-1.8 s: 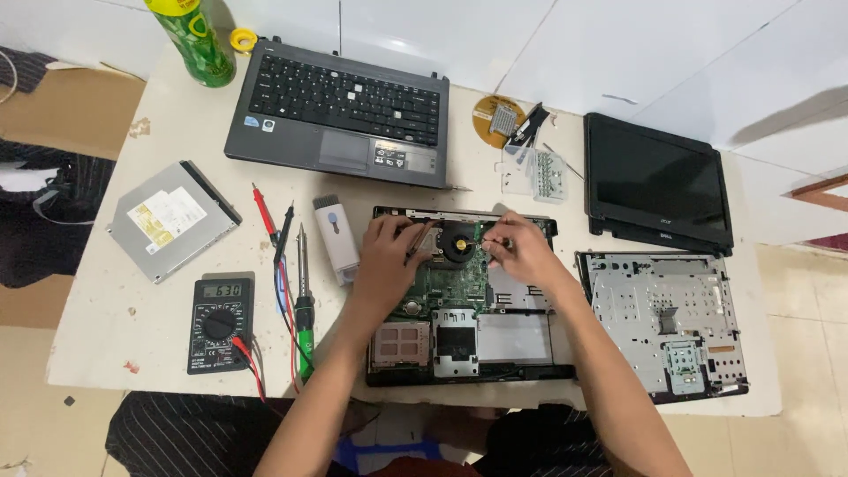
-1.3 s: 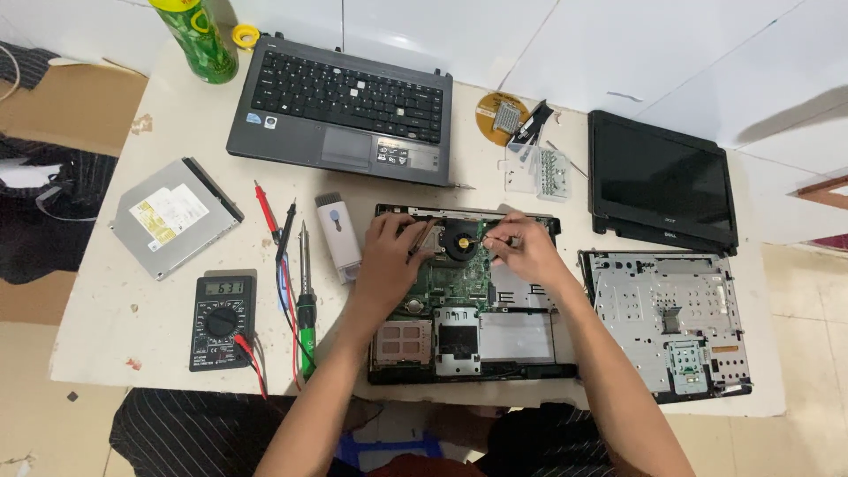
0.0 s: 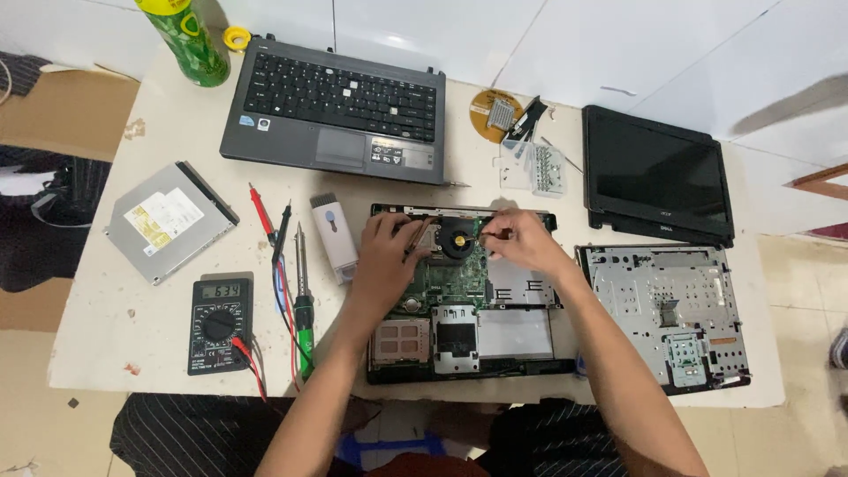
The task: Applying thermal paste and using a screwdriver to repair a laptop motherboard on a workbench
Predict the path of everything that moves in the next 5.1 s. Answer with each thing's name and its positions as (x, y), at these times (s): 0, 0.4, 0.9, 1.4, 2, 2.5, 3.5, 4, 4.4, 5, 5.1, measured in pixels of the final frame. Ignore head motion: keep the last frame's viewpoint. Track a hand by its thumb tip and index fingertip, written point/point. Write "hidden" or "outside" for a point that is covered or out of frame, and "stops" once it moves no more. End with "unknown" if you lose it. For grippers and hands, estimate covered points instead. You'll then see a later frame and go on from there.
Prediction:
blue-handled screwdriver: (580, 363) hidden hidden hidden (654, 390) (724, 427) (701, 382) (644, 352) (622, 344) (662, 345) (668, 349)
left hand: (427, 247)/(418, 226) (427, 247)/(418, 226) (427, 245)/(419, 225) (426, 246)/(420, 227) (427, 252)/(421, 225) (422, 245)/(422, 226) (436, 249)/(441, 250) stops
right hand: (482, 248)/(480, 243) (484, 243)/(483, 239) (483, 243)/(482, 239) (482, 242)/(481, 245) (583, 351)/(599, 335) (622, 379)/(631, 371) (528, 244)/(529, 227) (503, 209)/(506, 197) (479, 199)/(479, 184) (485, 203)/(487, 173) (486, 206)/(488, 176)

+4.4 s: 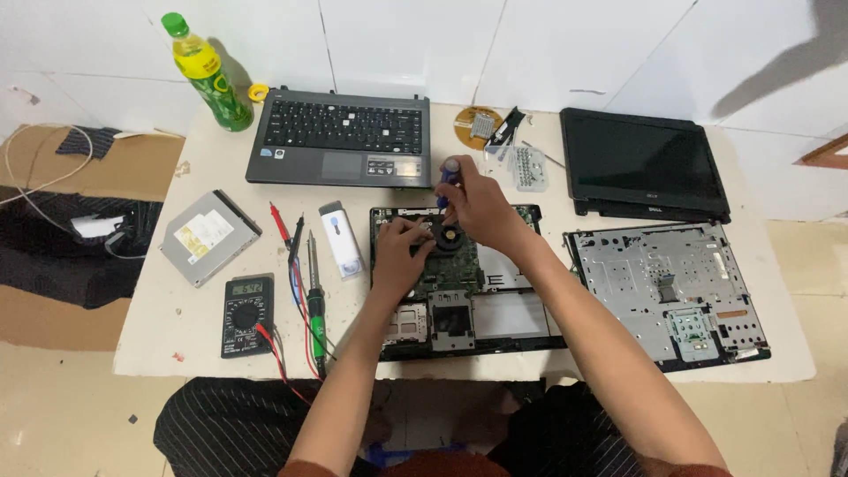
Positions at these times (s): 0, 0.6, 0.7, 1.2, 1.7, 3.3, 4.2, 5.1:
blue-handled screwdriver: (445, 192) (454, 194) (452, 195) (451, 198) (440, 200) hidden (458, 217) hidden
left hand: (430, 239)/(428, 241) (426, 238)/(430, 237) (427, 239)/(430, 238) (425, 238)/(429, 238) (430, 240)/(430, 238) (437, 241)/(435, 236) (453, 236)/(460, 215) (461, 215)/(458, 211)
right hand: (443, 181)/(443, 171) (448, 184)/(447, 160) (449, 186)/(449, 162) (451, 189)/(444, 165) (430, 200)/(434, 181) unknown

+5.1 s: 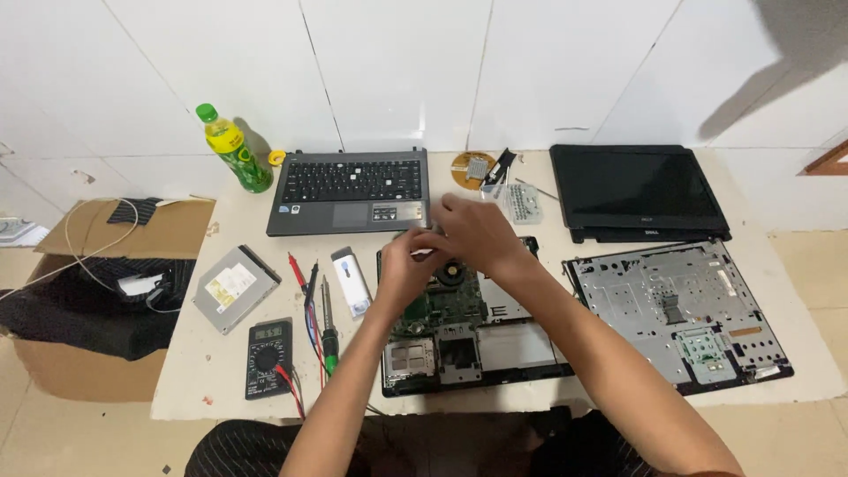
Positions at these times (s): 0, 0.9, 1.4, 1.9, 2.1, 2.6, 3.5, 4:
left hand: (446, 246)/(444, 243) (444, 245)/(451, 237) (449, 250)/(450, 248) (446, 248)/(447, 256) (449, 259)/(453, 254) (403, 276)/(411, 270) (408, 268)/(404, 255) (407, 262)/(407, 253)
right hand: (417, 237)/(439, 224) (444, 234)/(445, 236) (444, 234)/(436, 228) (430, 237)/(449, 241) (437, 239)/(440, 232) (395, 240)/(397, 221) (393, 245)/(407, 232) (403, 246)/(404, 235)

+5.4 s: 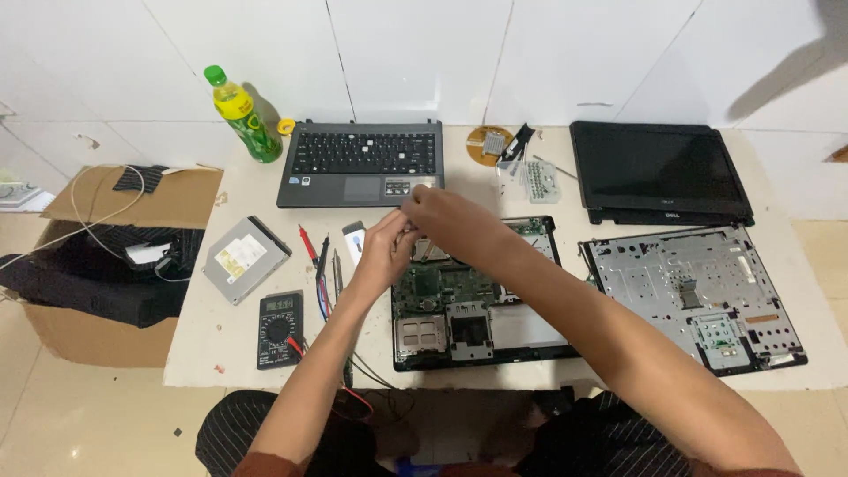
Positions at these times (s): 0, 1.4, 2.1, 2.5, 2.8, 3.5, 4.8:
left hand: (426, 227)/(429, 231) (425, 226)/(430, 225) (435, 231)/(431, 229) (420, 242)/(422, 233) (413, 242)/(421, 234) stops
right hand: (434, 225)/(434, 222) (428, 224)/(420, 223) (416, 218)/(426, 222) (415, 222)/(421, 219) (400, 200)/(420, 195) (392, 194)/(407, 189) (398, 205)/(404, 200)

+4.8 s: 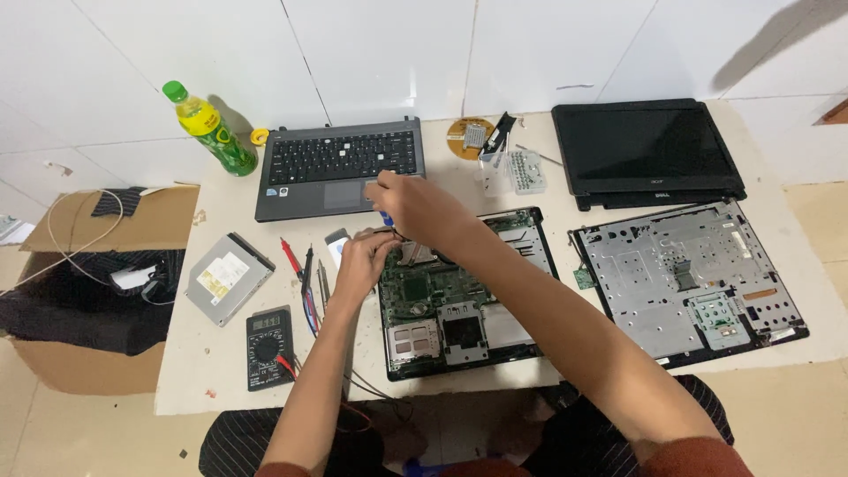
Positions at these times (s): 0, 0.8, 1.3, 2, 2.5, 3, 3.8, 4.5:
blue-handled screwdriver: (387, 217) (388, 216) (387, 218) (380, 209) (384, 206) (434, 204) (432, 204) (424, 201)
left hand: (393, 238)/(402, 234) (397, 239)/(401, 234) (400, 240)/(399, 231) (391, 217)/(391, 224) (390, 215)/(395, 218) (438, 221)/(443, 216) (440, 220)/(447, 225) (426, 212)/(434, 196)
right hand: (375, 209)/(381, 203) (374, 207)/(383, 204) (370, 204)/(384, 201) (378, 208)/(384, 193) (366, 206)/(390, 192) (424, 193)/(428, 181) (422, 196)/(429, 185) (434, 203)/(435, 191)

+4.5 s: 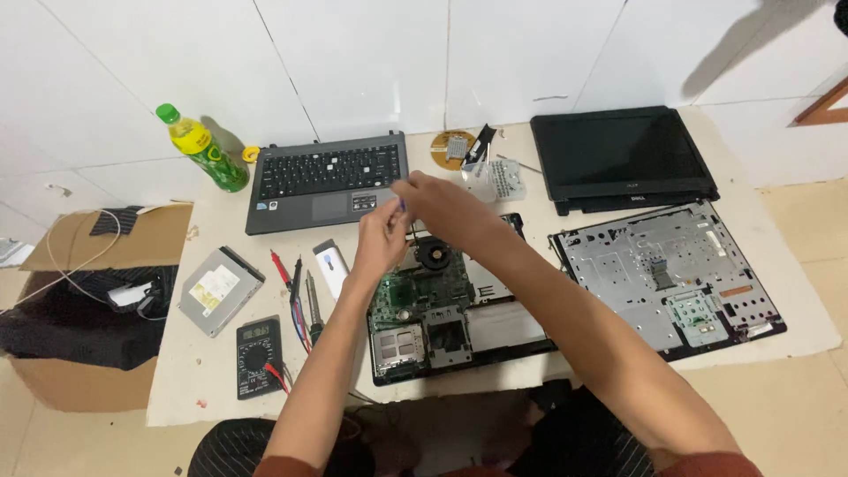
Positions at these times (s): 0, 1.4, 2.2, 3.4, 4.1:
blue-handled screwdriver: (403, 208) hidden (417, 210) (403, 201) (421, 214)
left hand: (406, 218)/(413, 203) (418, 219)/(421, 222) (422, 219)/(430, 211) (411, 212)/(412, 213) (400, 259)/(397, 235)
right hand: (413, 209)/(413, 198) (421, 207)/(425, 212) (428, 207)/(427, 210) (419, 205)/(413, 192) (417, 200)/(431, 198)

